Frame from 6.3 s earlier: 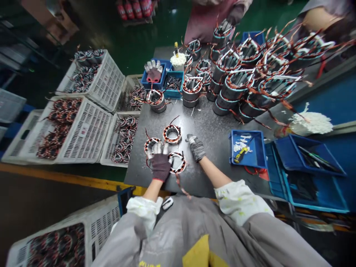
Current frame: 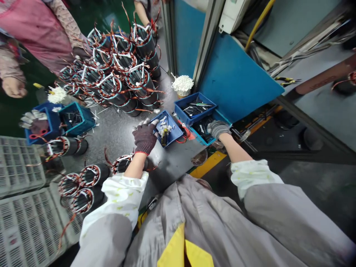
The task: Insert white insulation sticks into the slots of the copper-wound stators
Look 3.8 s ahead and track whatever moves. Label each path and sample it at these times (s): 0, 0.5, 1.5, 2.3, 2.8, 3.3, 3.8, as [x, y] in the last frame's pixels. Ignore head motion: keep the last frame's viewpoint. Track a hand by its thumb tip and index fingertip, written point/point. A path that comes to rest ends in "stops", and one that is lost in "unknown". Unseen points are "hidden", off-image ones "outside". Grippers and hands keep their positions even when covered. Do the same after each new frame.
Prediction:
copper-wound stator: [122, 165] [129, 170] [134, 168] [133, 167] [133, 168] [130, 170] [118, 161]
left hand: [158, 133]/[156, 125] [116, 166]/[117, 160] [125, 163]/[124, 161] [126, 163]/[124, 161] [127, 163]/[125, 161] [126, 167]/[122, 163] [119, 165]/[118, 164]

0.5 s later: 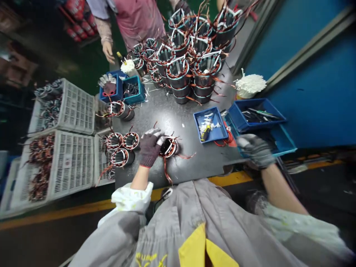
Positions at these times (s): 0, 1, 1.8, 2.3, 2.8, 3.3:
copper-wound stator: [167, 146] [169, 146] [169, 146] [169, 147] [167, 147] [159, 135]
right hand: [239, 140]/[236, 141] [182, 137]/[179, 136] [181, 136]/[178, 138] unknown

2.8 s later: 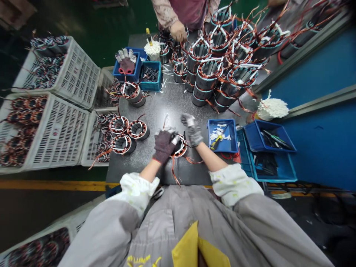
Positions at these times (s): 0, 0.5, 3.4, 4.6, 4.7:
copper-wound stator: [177, 145] [172, 131] [163, 121] stops
left hand: [177, 140]/[175, 134] [173, 135]/[169, 133] [182, 147]/[184, 141] [178, 144]/[176, 142] [177, 144]/[174, 142]

